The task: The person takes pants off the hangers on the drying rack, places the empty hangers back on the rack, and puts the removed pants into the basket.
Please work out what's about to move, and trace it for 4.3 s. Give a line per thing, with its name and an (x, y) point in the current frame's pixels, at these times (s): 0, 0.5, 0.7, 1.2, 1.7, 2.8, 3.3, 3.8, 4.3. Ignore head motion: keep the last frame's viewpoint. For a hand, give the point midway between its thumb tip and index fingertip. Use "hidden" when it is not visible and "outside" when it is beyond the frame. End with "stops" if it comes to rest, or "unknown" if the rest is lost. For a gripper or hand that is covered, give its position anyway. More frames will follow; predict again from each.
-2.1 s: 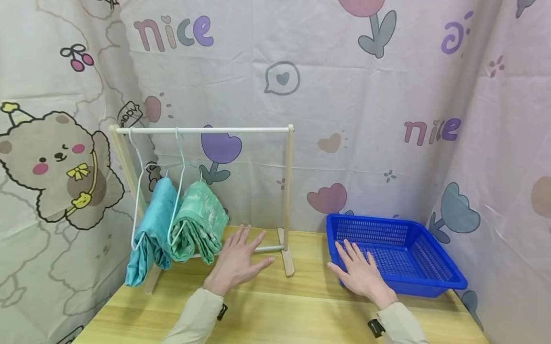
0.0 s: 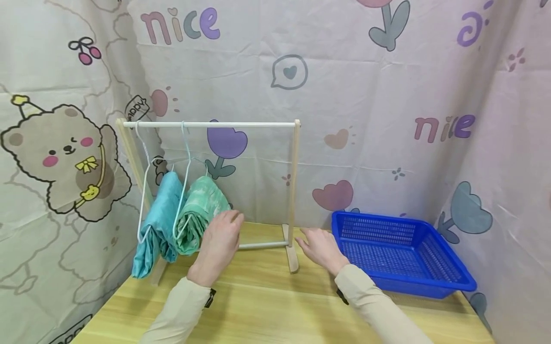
green tie-dye pants: (199, 213) (199, 213) (199, 213) (199, 213) (199, 213) (212, 212) (215, 212) (219, 209) (219, 205)
left hand: (232, 224) (219, 217) (210, 212) (182, 201) (175, 202) (180, 186) (183, 184) (187, 183) (187, 180)
right hand: (293, 236) (290, 227) (290, 222) (288, 204) (286, 196) (286, 191) stops

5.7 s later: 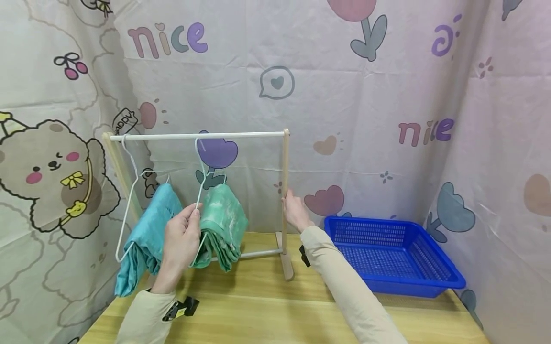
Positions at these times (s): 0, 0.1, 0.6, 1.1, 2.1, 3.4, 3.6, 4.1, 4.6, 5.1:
green tie-dye pants: (222, 225) (224, 225) (227, 223) (226, 222) (237, 221) (254, 203) (254, 201) (257, 196) (260, 198) (262, 203)
light blue wire hanger: (202, 190) (204, 190) (208, 189) (209, 190) (211, 192) (222, 199) (222, 201) (224, 207) (230, 216) (231, 221)
left hand: (191, 206) (193, 207) (200, 205) (201, 206) (203, 208) (213, 216) (210, 212) (216, 220) (223, 224) (221, 204)
right hand: (278, 198) (278, 198) (274, 217) (236, 251) (246, 231) (260, 194) (261, 193) (266, 185) (268, 185) (268, 190)

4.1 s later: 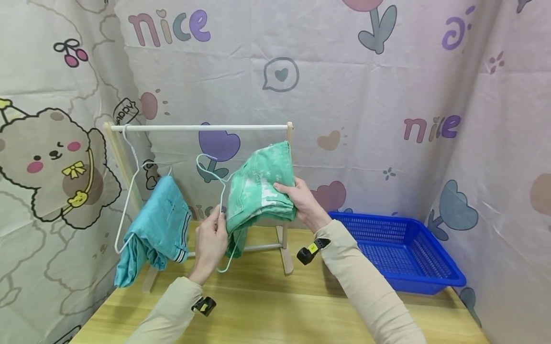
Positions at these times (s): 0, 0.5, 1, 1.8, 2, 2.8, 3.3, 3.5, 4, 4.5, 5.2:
green tie-dye pants: (259, 191) (262, 193) (263, 198) (262, 199) (264, 197) (287, 203) (304, 208) (308, 212) (329, 209) (347, 195) (353, 193)
light blue wire hanger: (226, 202) (232, 210) (232, 216) (227, 229) (227, 229) (222, 225) stops
left hand: (218, 215) (224, 218) (223, 198) (223, 209) (219, 210) (208, 206) stops
right hand: (268, 180) (270, 181) (271, 185) (272, 185) (273, 184) (288, 189) (309, 189) (313, 185) (334, 180) (352, 172) (361, 173)

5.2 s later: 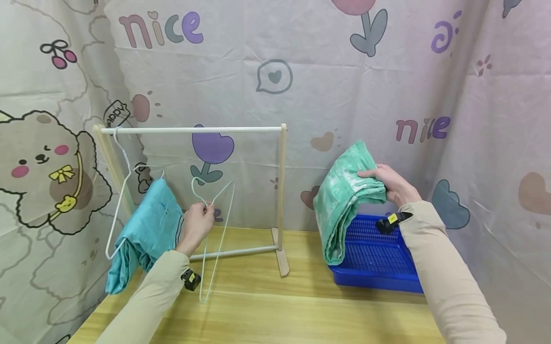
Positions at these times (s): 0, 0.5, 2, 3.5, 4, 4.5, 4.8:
green tie-dye pants: (347, 194) (351, 199) (373, 234) hidden (368, 250) stops
right hand: (355, 174) (367, 180) (406, 218) unknown

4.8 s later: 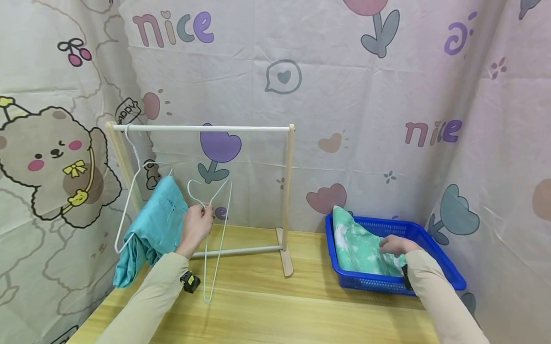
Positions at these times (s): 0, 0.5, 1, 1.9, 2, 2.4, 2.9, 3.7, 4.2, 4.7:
light blue wire hanger: (216, 226) (215, 227) (219, 227) (219, 217) (219, 216) (220, 212) (218, 206) (220, 184) (229, 169) (231, 181)
left hand: (204, 207) (203, 207) (206, 211) (209, 198) (209, 199) (210, 198) (208, 192) (211, 163) (217, 147) (224, 159)
right hand: (375, 251) (337, 243) (334, 248) (308, 226) (301, 224) (283, 203) (280, 195) stops

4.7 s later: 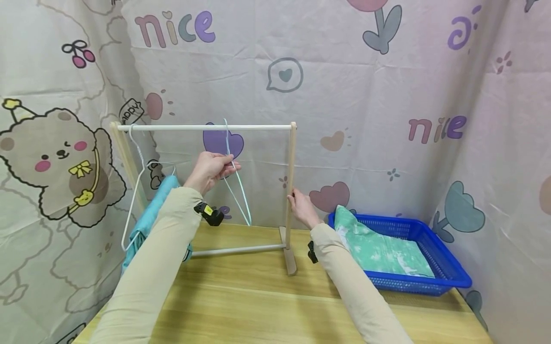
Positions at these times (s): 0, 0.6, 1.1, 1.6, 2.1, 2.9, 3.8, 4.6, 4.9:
turquoise satin pants: (151, 213) (151, 213) (151, 213) (151, 213) (151, 213) (151, 213) (160, 230) (165, 228) (165, 229)
left hand: (226, 158) (225, 162) (221, 162) (215, 174) (197, 181) (146, 179) (137, 182) (137, 179) (141, 179)

